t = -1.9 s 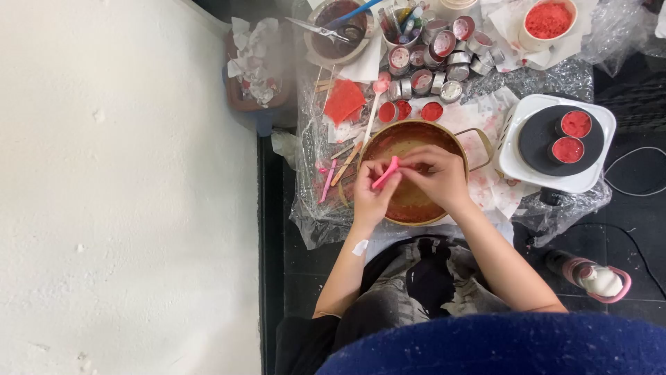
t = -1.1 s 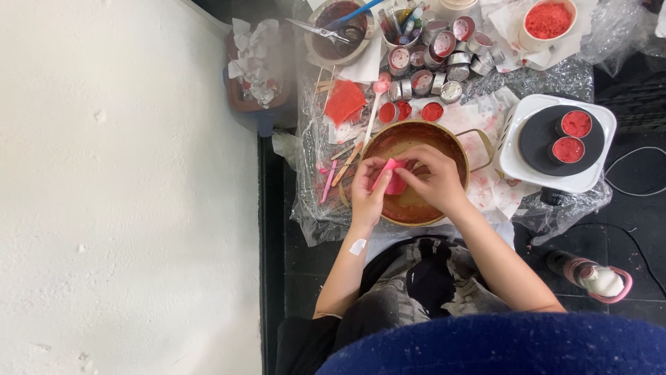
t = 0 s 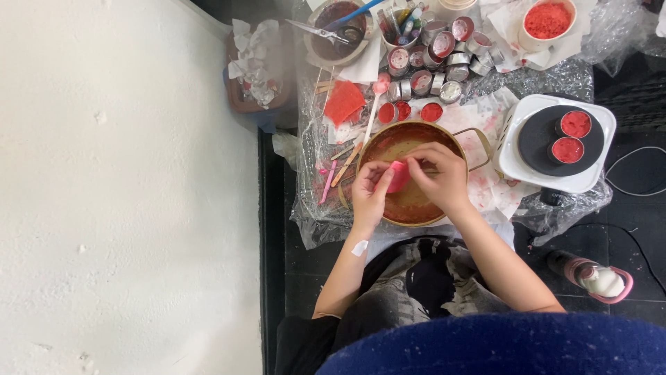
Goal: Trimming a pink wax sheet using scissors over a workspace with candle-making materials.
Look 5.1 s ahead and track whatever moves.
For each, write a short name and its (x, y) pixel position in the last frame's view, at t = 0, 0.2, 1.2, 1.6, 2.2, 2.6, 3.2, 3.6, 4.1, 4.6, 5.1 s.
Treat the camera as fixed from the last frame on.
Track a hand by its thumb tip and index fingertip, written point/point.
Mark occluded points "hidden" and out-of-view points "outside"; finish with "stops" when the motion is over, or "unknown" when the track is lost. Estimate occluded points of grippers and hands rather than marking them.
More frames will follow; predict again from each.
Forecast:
pink flexible square sheet: (398, 176) (396, 177) (393, 176) (394, 179) (383, 166) (378, 165) (386, 155) (384, 164) (388, 164) (385, 160) (391, 165)
left hand: (390, 172)/(389, 167) (386, 171)/(384, 165) (387, 172)/(384, 169) (391, 173)/(388, 169) (359, 166)/(360, 159) (355, 166)/(358, 149) (388, 170)/(388, 158) (395, 172)/(391, 159) (390, 171)/(393, 162) (385, 170)/(385, 159) (394, 171)/(393, 160)
right hand: (410, 161)/(409, 156) (403, 167)/(407, 156) (400, 166)/(401, 158) (401, 170)/(404, 164) (419, 153)/(426, 153) (396, 170)/(402, 152) (400, 165)/(400, 151) (399, 169)/(402, 158) (404, 165)/(405, 159) (418, 158)/(408, 151) (407, 164)/(407, 157)

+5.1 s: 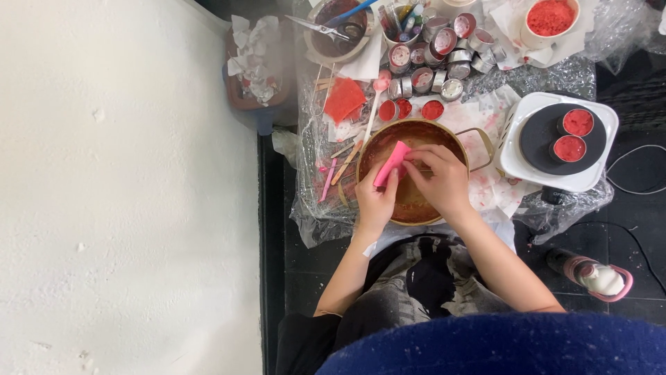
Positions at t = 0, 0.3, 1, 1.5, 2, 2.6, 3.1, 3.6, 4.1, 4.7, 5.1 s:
pink flexible square sheet: (392, 165) (391, 162) (392, 160) (398, 156) (403, 157) (398, 155) (387, 154) (373, 156) (379, 167) stops
left hand: (396, 170)/(394, 159) (391, 170)/(389, 158) (391, 172)/(386, 153) (397, 172)/(394, 163) (397, 173)/(397, 163) (396, 173)/(393, 163) (375, 167)/(375, 155) (372, 167)/(359, 150) (390, 172)/(385, 161) (386, 168)/(375, 164) (387, 167)/(378, 166)

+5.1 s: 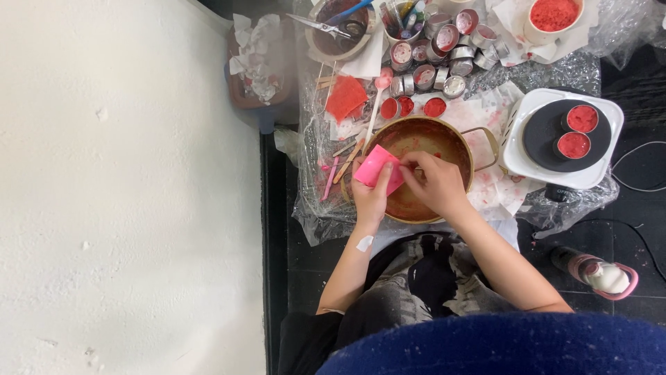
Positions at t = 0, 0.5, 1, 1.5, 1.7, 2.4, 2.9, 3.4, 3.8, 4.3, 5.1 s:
left hand: (389, 164)/(379, 164) (379, 163)/(369, 151) (394, 171)/(393, 162) (396, 173)/(396, 164) (383, 168)/(382, 158) (363, 167)/(365, 154) (363, 166)/(363, 152) (360, 166)/(358, 152) (394, 168)/(388, 158) stops
right hand: (402, 169)/(407, 159) (415, 159)/(421, 154) (408, 167)/(409, 158) (415, 161)/(416, 158) (417, 158)/(419, 156) (405, 166)/(405, 156) (410, 163)/(411, 159) (402, 172)/(406, 157) (412, 158)/(414, 154) (414, 158)/(420, 153) (416, 153)/(420, 148)

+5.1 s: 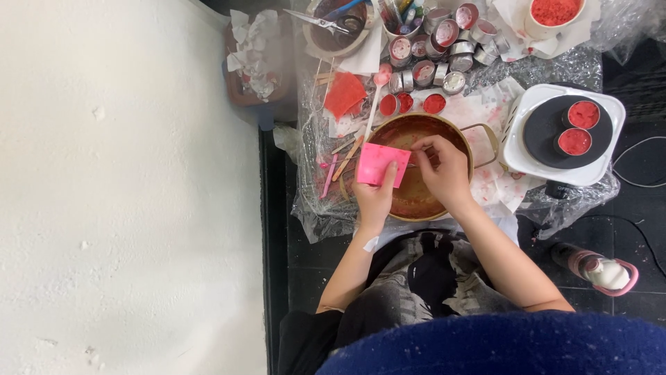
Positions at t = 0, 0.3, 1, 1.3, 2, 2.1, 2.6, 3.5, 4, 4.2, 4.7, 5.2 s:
left hand: (393, 165)/(388, 160) (389, 164)/(384, 158) (391, 164)/(390, 157) (393, 166)/(387, 158) (382, 167)/(387, 168) (381, 166)/(386, 167) (382, 169)/(383, 159) (386, 172)/(390, 164) (391, 172)/(367, 145) stops
right hand: (416, 151)/(419, 145) (415, 154)/(419, 150) (405, 162)/(408, 155) (406, 160)/(410, 156) (415, 154)/(415, 144) (414, 154)/(415, 144) (404, 160)/(407, 147) (408, 162)/(412, 155) (421, 150)/(430, 147) (414, 155)/(419, 147) (403, 162)/(403, 152) (404, 160)/(407, 154)

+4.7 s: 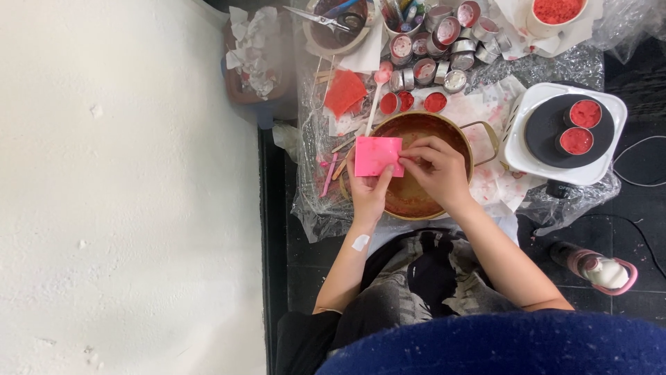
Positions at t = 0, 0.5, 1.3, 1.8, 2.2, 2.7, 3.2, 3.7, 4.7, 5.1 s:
pink flexible square sheet: (379, 156) (382, 155) (380, 152) (386, 148) (391, 148) (385, 146) (391, 148) (392, 145) (389, 147) (381, 146)
left hand: (391, 167)/(362, 144) (398, 173)/(367, 144) (391, 171)/(363, 144) (393, 172)/(380, 150) (382, 168)/(374, 144) (390, 167)/(381, 148) (396, 167)/(391, 156) (392, 167)/(384, 153) (391, 166)/(387, 158) (380, 167)/(379, 157)
right hand: (403, 161)/(403, 152) (404, 160)/(407, 153) (421, 144)/(419, 139) (412, 153)/(418, 146) (399, 167)/(403, 158) (399, 167)/(402, 154) (407, 162)/(409, 153) (414, 151)/(420, 149) (401, 166)/(405, 156) (406, 162)/(413, 158)

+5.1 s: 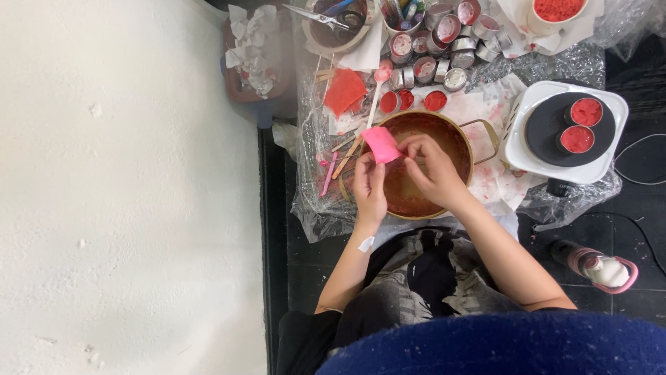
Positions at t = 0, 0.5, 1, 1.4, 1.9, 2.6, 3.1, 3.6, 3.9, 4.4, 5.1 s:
pink flexible square sheet: (381, 145) (385, 143) (393, 140) (382, 143) (389, 144) (389, 145) (392, 148) (392, 156) (388, 165) (396, 174) (399, 170)
left hand: (380, 165)/(380, 155) (376, 165)/(375, 156) (383, 166)/(381, 156) (373, 164)/(373, 155) (375, 163)/(375, 155) (381, 166)/(379, 157) (376, 166)/(377, 156) (374, 171)/(373, 149) (379, 166)/(382, 155) (395, 167)/(395, 162) (382, 165)/(388, 154)
right hand: (407, 160)/(414, 157) (402, 164)/(404, 154) (402, 164)/(406, 155) (407, 159)/(414, 154) (421, 146)/(423, 140) (402, 162)/(404, 157) (415, 150)/(410, 143) (398, 169)/(403, 153) (400, 169)/(402, 153) (406, 160)/(409, 152) (422, 148)/(425, 143)

